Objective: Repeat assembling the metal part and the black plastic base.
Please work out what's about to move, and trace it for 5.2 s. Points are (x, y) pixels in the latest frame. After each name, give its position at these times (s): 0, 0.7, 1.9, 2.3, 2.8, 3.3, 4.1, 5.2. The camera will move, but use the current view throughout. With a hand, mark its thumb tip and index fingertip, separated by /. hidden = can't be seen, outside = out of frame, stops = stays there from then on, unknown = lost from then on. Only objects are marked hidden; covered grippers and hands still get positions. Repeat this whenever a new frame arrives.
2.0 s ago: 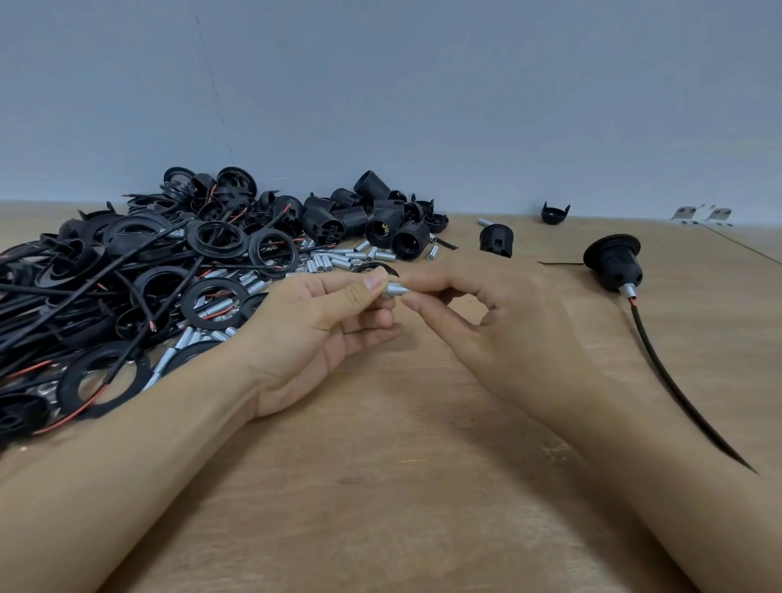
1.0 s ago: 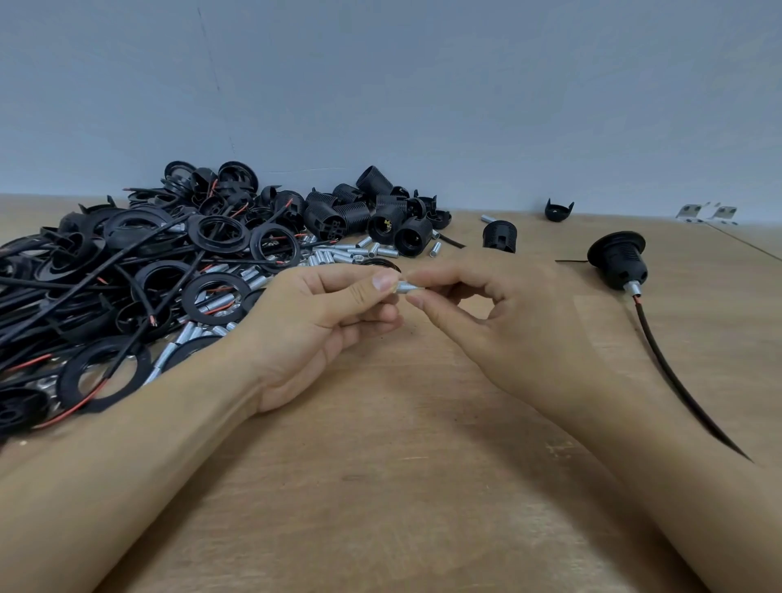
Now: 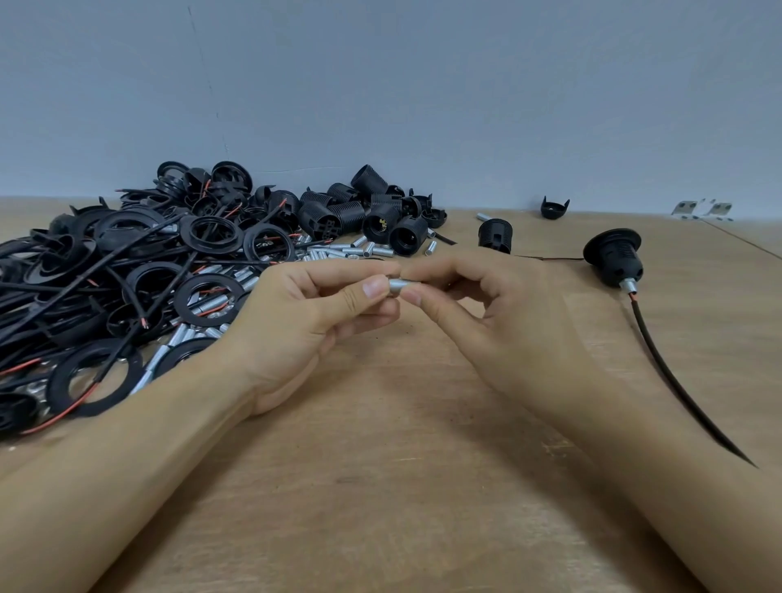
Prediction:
left hand: (379, 286)/(398, 273) (381, 286)/(395, 271) (381, 292)/(395, 280) (378, 295)/(393, 285) (391, 301)/(399, 287) (389, 296)/(394, 274) (384, 281)/(397, 285) (379, 282)/(394, 273)
right hand: (409, 288)/(401, 278) (409, 288)/(399, 267) (406, 292)/(408, 288) (407, 297)/(401, 296) (410, 286)/(418, 330) (407, 271)/(414, 333) (401, 289)/(395, 297) (416, 282)/(398, 278)

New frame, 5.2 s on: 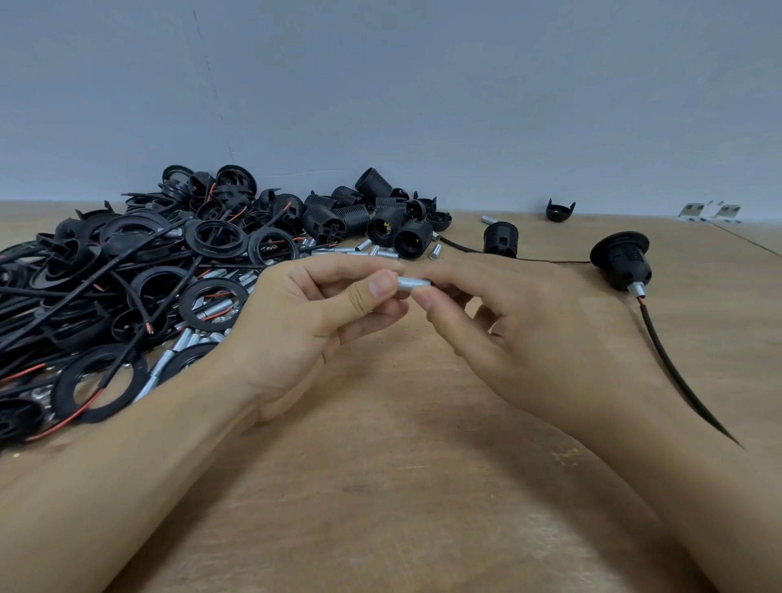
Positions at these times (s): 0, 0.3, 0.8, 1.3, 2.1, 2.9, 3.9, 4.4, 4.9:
threaded metal tube: (413, 284) (407, 286) (421, 270) (419, 273) (421, 285) (432, 278) (427, 271) (424, 287) (437, 297)
metal hex nut: (397, 287) (396, 285) (410, 268) (417, 272) (417, 284) (432, 278) (422, 270) (418, 287) (428, 296)
black pronged socket cap: (440, 221) (440, 221) (440, 221) (440, 221) (440, 221) hidden (384, 283) (396, 289) (406, 297)
left hand: (386, 287)/(401, 278) (399, 312)/(405, 276) (344, 318)/(380, 229) (333, 307)/(365, 222) (321, 278)/(326, 265) (435, 222)/(439, 225) (372, 277)/(385, 258) (382, 284)/(396, 266) (391, 288)/(409, 273)
right hand: (424, 287)/(405, 283) (420, 281)/(420, 327) (433, 258)/(421, 311) (430, 256)/(421, 314) (428, 273)/(417, 321) (439, 266)/(431, 309) (432, 279)/(422, 262) (429, 291)/(419, 283) (442, 266)/(442, 325)

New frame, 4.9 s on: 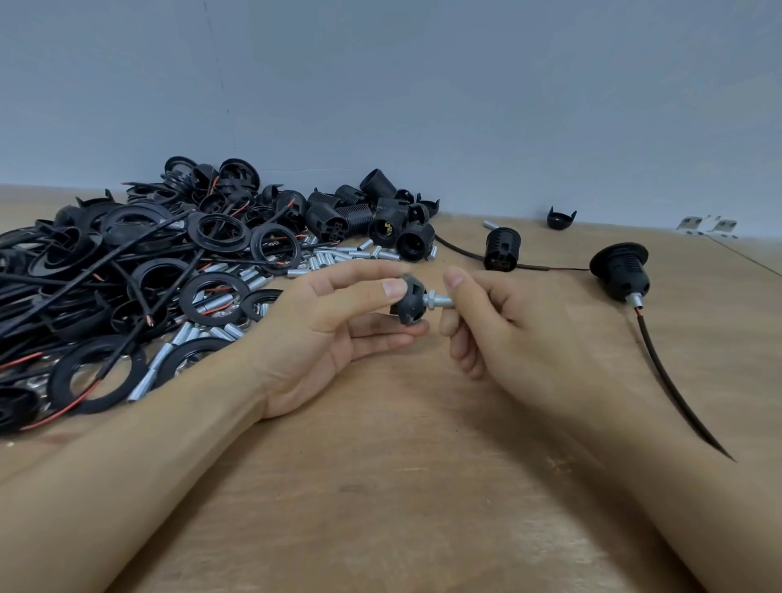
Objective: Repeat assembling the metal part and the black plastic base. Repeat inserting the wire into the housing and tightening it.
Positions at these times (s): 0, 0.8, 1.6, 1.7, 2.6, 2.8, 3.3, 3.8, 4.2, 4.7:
threaded metal tube: (440, 301) (433, 300) (435, 293) (437, 293) (458, 290) (454, 296) (484, 260) (534, 253) (538, 255) (474, 273)
metal hex nut: (431, 300) (431, 300) (433, 292) (435, 292) (454, 289) (450, 294) hidden hidden hidden (467, 270)
black pronged socket cap: (409, 300) (413, 300) (420, 292) (421, 293) (435, 286) (430, 292) (463, 247) (513, 234) (516, 234) (446, 264)
black two-wire cable: hidden hidden hidden hidden hidden hidden (360, 200) (349, 191) (357, 202) (390, 254)
left hand: (395, 290)/(413, 275) (400, 284)/(419, 276) (411, 306)/(414, 271) (413, 310)/(414, 272) (213, 255)/(203, 242) (204, 257)/(188, 243) (283, 200)/(299, 183) (260, 183)/(277, 172) (265, 194)/(291, 178) (313, 239)/(337, 231)
right hand: (446, 270)/(444, 329) (437, 270)/(445, 322) (436, 269)/(435, 323) (438, 271)/(449, 328) (457, 258)/(467, 319) (451, 259)/(462, 324) (490, 237)/(480, 286) (534, 227)/(530, 274) (535, 227)/(534, 276) (461, 274)/(470, 269)

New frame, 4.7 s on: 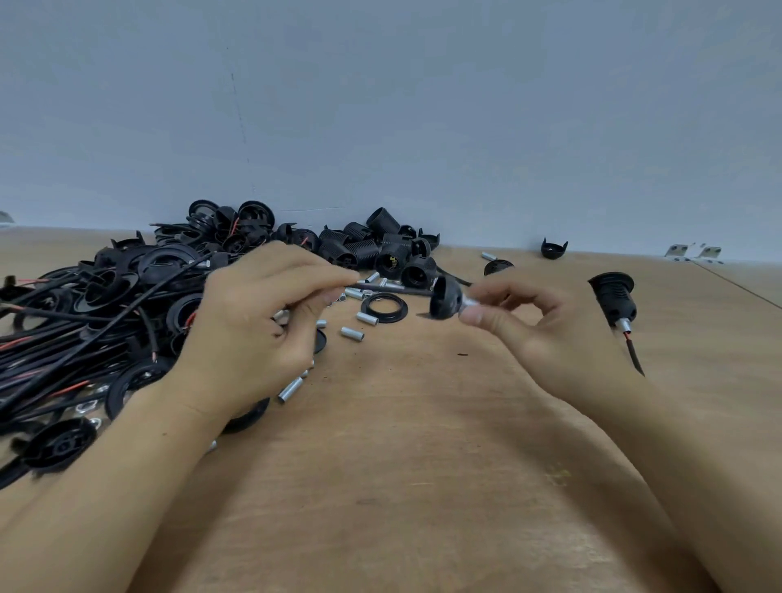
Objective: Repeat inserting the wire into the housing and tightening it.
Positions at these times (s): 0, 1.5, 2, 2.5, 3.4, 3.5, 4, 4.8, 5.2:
threaded metal tube: (470, 306) (488, 413) (488, 408) (489, 412) (491, 420) (490, 420) (494, 412) hidden hidden
black pronged socket cap: (446, 298) (465, 399) (468, 392) (472, 401) (469, 404) (468, 403) (473, 395) (464, 395) (461, 404)
black two-wire cable: (397, 290) (441, 367) (460, 359) (455, 364) (452, 371) (451, 371) (418, 302) (457, 329) (450, 332)
black threaded socket housing: (336, 253) hidden hidden (355, 236) (368, 350) (368, 348) (366, 347) (367, 335) (369, 342)
left hand: (330, 279)/(350, 271) (410, 321)/(395, 287) (371, 247)/(370, 247) (367, 248)/(363, 212) (417, 323)/(419, 323) (418, 321)/(418, 324) (363, 329)/(404, 312) (385, 294)/(385, 314) (395, 305)/(384, 325)
right hand: (460, 306)/(467, 302) (421, 322)/(423, 330) (432, 303)/(421, 322) (418, 319)/(447, 333) (423, 323)/(444, 338) (426, 319)/(443, 336) (427, 300)/(435, 318) (415, 317)/(409, 320) (408, 324)/(404, 338)

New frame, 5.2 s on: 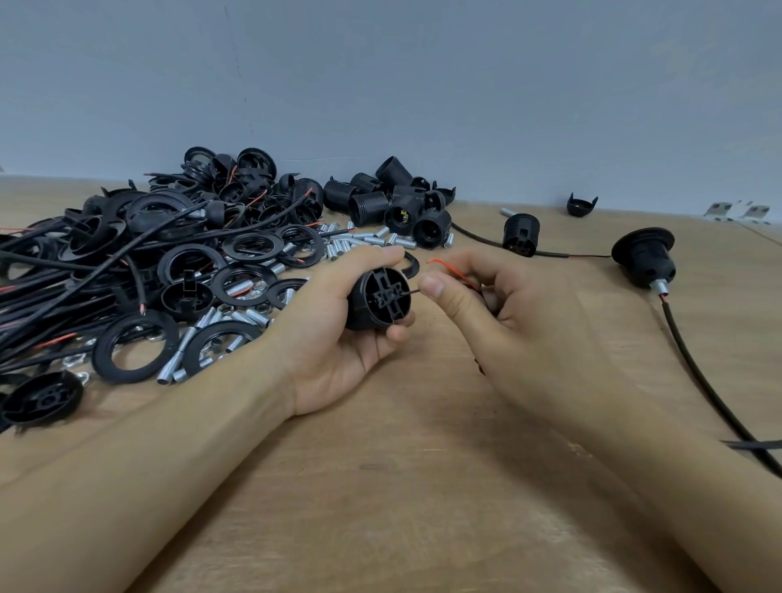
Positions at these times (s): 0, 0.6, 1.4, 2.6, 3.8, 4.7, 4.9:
threaded metal tube: hidden hidden hidden hidden hidden (522, 389) (509, 362)
black pronged socket cap: (480, 366) hidden hidden hidden hidden (498, 375) (476, 355)
black two-wire cable: (470, 285) (469, 307) (466, 313) (468, 319) (460, 329) (587, 416) (559, 401)
left hand: (407, 254)/(394, 277) (394, 251)/(399, 275) (391, 251)/(409, 279) (388, 253)/(395, 277) (391, 264)/(401, 269) (384, 255)/(381, 274) (386, 256)/(382, 275)
right hand: (422, 275)/(417, 291) (406, 285)/(411, 295) (401, 283)/(396, 283) (407, 292)/(398, 289) (395, 301)/(400, 308) (492, 430)/(471, 359) (475, 392)/(457, 341)

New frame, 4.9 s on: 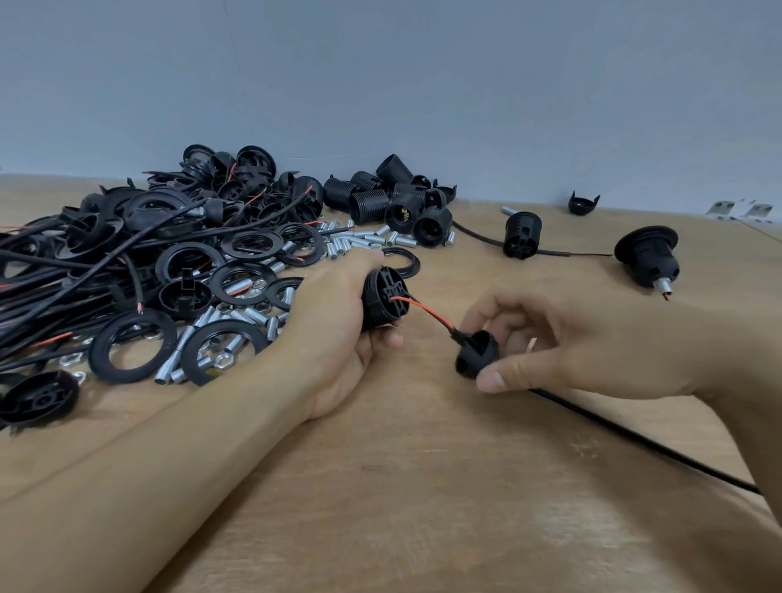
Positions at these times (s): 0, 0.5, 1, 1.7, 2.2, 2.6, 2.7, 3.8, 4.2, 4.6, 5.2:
threaded metal tube: (511, 361) (479, 296) (483, 301) (489, 307) (472, 322) (468, 329) (469, 333) (466, 320) (472, 315) (465, 327) (466, 326)
metal hex nut: hidden (471, 295) (475, 299) (480, 304) (462, 321) (458, 328) (459, 331) hidden hidden (453, 323) (454, 325)
black pronged socket cap: (478, 355) (450, 295) (439, 312) (458, 298) (442, 315) (438, 322) (439, 327) (438, 313) (444, 312) (437, 316) (437, 322)
black two-wire cable: (562, 401) (507, 302) (507, 307) (506, 313) (493, 328) (490, 334) (489, 339) (484, 327) (499, 319) (488, 333) (490, 337)
black threaded socket housing: (384, 297) (391, 303) (397, 314) (406, 306) (406, 315) (408, 320) (412, 323) (404, 312) (405, 318) (398, 315) (403, 326)
left hand: (386, 254)/(382, 273) (387, 243)/(404, 285) (387, 262)/(400, 280) (419, 264)/(436, 287) (390, 253)/(396, 291) (389, 233)/(400, 297) (400, 229)/(400, 293) (356, 266)/(389, 282) (368, 273)/(400, 290) (358, 269)/(395, 285) (384, 291)/(407, 314)
right hand: (477, 392)/(458, 340) (444, 336)/(408, 266) (432, 343)/(383, 266) (444, 330)/(418, 259) (414, 342)/(395, 281) (405, 356)/(400, 306) (409, 359)/(423, 305) (406, 346)/(417, 305) (428, 339)/(413, 315) (385, 376)/(373, 276) (402, 364)/(404, 320)

